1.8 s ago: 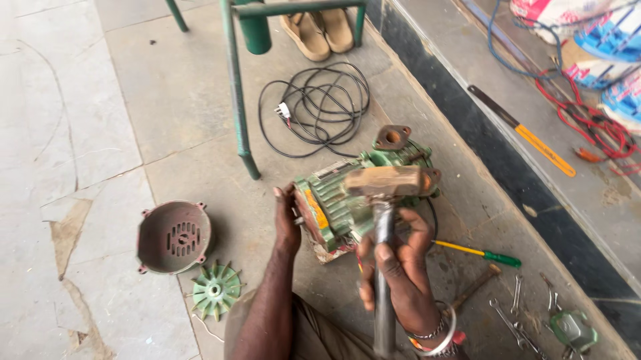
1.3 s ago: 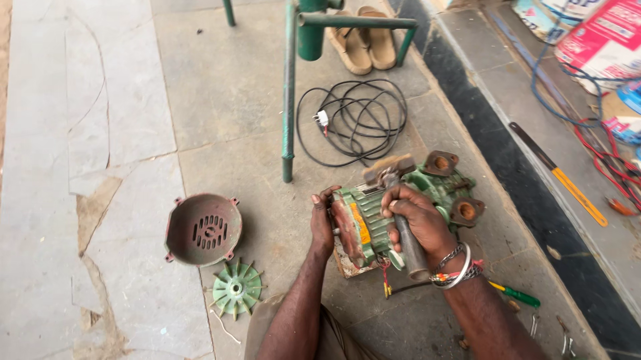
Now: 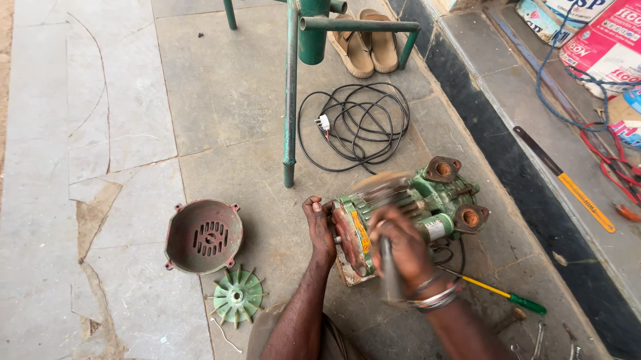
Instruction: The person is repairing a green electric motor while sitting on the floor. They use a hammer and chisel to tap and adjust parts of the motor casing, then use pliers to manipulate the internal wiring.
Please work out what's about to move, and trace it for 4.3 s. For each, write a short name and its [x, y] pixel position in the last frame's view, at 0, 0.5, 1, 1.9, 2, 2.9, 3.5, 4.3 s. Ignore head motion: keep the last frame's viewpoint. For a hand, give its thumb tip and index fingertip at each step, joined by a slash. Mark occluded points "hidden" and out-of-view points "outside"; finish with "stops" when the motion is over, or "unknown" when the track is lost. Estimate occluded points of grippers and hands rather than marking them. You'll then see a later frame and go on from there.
metal-handled hammer: [384, 215] [463, 335] [452, 359] outside outside outside stops
green electric pump motor: [403, 213] [404, 214] [409, 226] [403, 228] [397, 224] [392, 220] [396, 221] [397, 220]
left hand: [314, 206]/[319, 200] [377, 247]/[343, 187] [371, 238]/[349, 194] [353, 243]/[329, 212] [343, 243]/[321, 216] [313, 230]/[326, 240] [321, 233]/[328, 241] [324, 231]/[329, 241]
right hand: [387, 220]/[382, 220] [430, 339]/[444, 317] [406, 356]/[406, 337] [393, 349]/[397, 346] [392, 352]/[399, 349] outside outside outside

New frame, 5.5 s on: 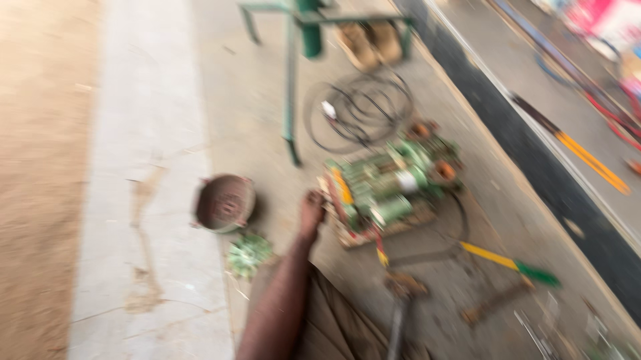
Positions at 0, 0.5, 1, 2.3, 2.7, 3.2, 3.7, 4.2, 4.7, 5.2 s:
metal-handled hammer: [401, 308] [401, 308] [401, 308] [401, 308] [401, 308] [473, 306] [443, 333] [449, 337] [470, 328] [498, 322]
left hand: [322, 183]/[326, 189] [323, 180]/[329, 184] [308, 184]/[304, 183] [396, 299]/[406, 288] [393, 287]/[390, 276] [398, 282]/[395, 274] [400, 282]/[394, 272] [402, 282]/[396, 270] [390, 282]/[384, 277] [384, 275]/[386, 273]

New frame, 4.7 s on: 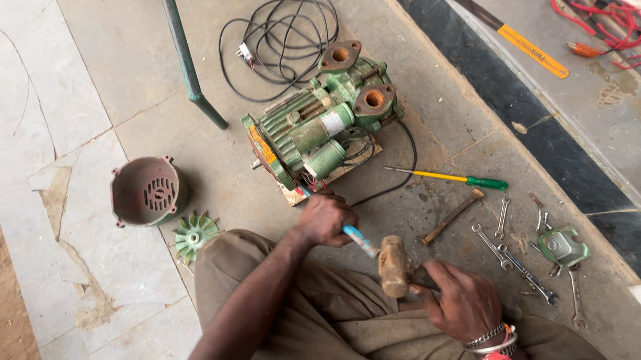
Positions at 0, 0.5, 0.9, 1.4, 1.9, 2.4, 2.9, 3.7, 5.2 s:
metal-handled hammer: [419, 277] [440, 265] [393, 297] [389, 319] [398, 297] [397, 282] [395, 282] [401, 280] [467, 266]
blue chisel: [342, 224] [340, 222] [337, 215] [334, 223] [333, 221] [331, 220] [332, 220] [332, 219] [327, 174]
left hand: [348, 233]/[342, 230] [342, 227]/[343, 225] [352, 221]/[341, 220] [340, 229]/[334, 223] [340, 226]/[336, 222] [339, 225]/[336, 221] [338, 226]/[335, 221] [338, 226]/[337, 222] [344, 175]/[333, 163]
right hand: [415, 286]/[428, 271] [427, 278]/[427, 272] [397, 313]/[396, 281] [394, 323]/[392, 296] [403, 303]/[402, 286] [398, 297]/[402, 276] [391, 294]/[399, 276] [390, 283]/[400, 272] [447, 261]/[450, 244]

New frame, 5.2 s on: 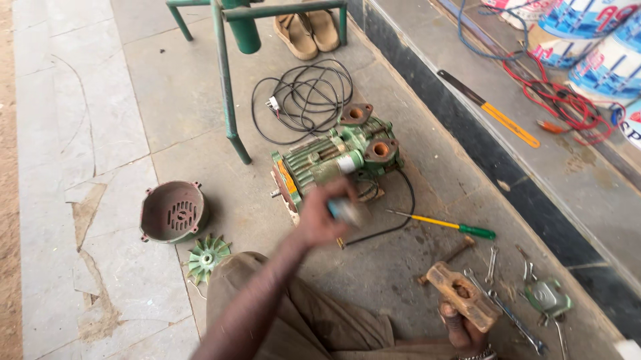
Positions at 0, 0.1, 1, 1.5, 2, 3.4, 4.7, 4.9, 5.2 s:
metal-handled hammer: [461, 305] [455, 295] [410, 166] [401, 63] [403, 79] [455, 295] [410, 299] [415, 295] [411, 300]
blue chisel: [340, 210] [304, 144] [324, 109] [332, 114] [336, 120] [346, 254] [348, 239] stops
left hand: [355, 213]/[346, 202] [329, 148]/[323, 145] [341, 118]/[328, 132] [345, 124]/[337, 134] [347, 131]/[341, 139] [362, 267]/[357, 262] [357, 246]/[353, 240] stops
right hand: [443, 302]/[445, 287] [439, 297]/[441, 283] [404, 175]/[440, 127] [386, 82]/[416, 20] [393, 81]/[422, 28] [452, 302]/[484, 281] [405, 293]/[443, 287] [407, 292]/[445, 284] [398, 288]/[409, 283]

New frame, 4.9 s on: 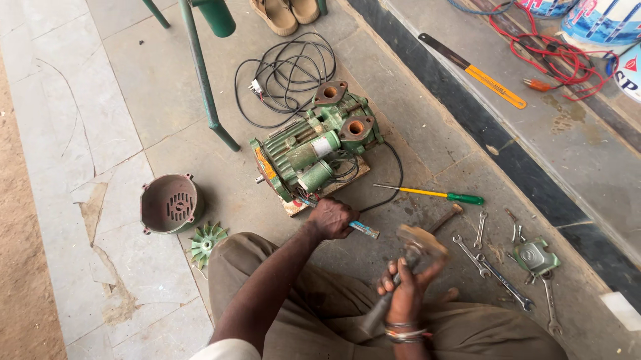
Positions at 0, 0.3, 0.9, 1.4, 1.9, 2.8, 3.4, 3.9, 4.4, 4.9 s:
metal-handled hammer: [409, 265] [406, 270] [396, 265] [405, 267] [405, 172] [419, 109] [442, 123] [371, 59] [308, 86] [310, 91]
green electric pump motor: [311, 146] [311, 146] [311, 146] [311, 146] [311, 146] [348, 155] stops
blue chisel: [343, 219] [344, 217] [341, 218] [347, 243] [257, 197] [321, 234] [249, 137] [290, 158] [295, 144] [309, 147]
worn wooden board: [327, 189] [327, 189] [327, 189] [327, 189] [327, 189] [308, 168] [323, 151] stops
left hand: [350, 225]/[348, 220] [351, 222]/[345, 218] [348, 224]/[344, 219] [352, 249]/[356, 241] [243, 164]/[254, 176] [318, 211]/[327, 219] [228, 112]/[240, 110] [283, 133]/[290, 139] [294, 127]/[306, 131] [311, 134]/[315, 136]
right hand: [399, 263]/[437, 253] [393, 259]/[404, 253] [387, 263]/[411, 249] [397, 264]/[435, 252] [386, 170]/[402, 155] [407, 117]/[410, 101] [434, 139]/[436, 120] [376, 86]/[378, 83] [311, 95]/[292, 68] [309, 100]/[295, 75]

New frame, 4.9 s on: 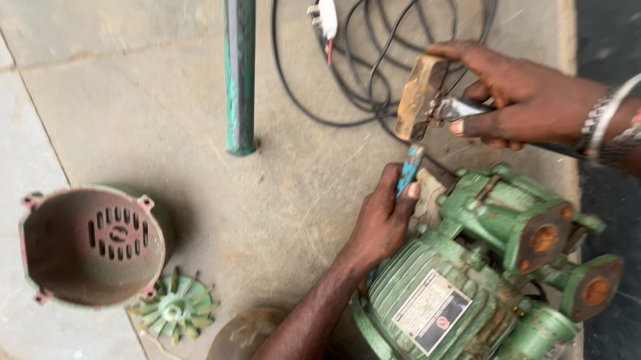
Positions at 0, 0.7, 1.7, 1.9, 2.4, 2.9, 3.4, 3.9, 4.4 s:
metal-handled hammer: [456, 108] [459, 100] [482, 78] [461, 109] [468, 81] [472, 69] [477, 58] [473, 64] [455, 109]
right hand: [448, 130]/[434, 46] [469, 98]/[478, 98] [464, 85]/[474, 95] [474, 113]/[470, 100] [465, 92]/[472, 92] [463, 104]/[448, 69] [463, 100]/[463, 68] [473, 89]/[485, 90] [450, 109]/[458, 100]

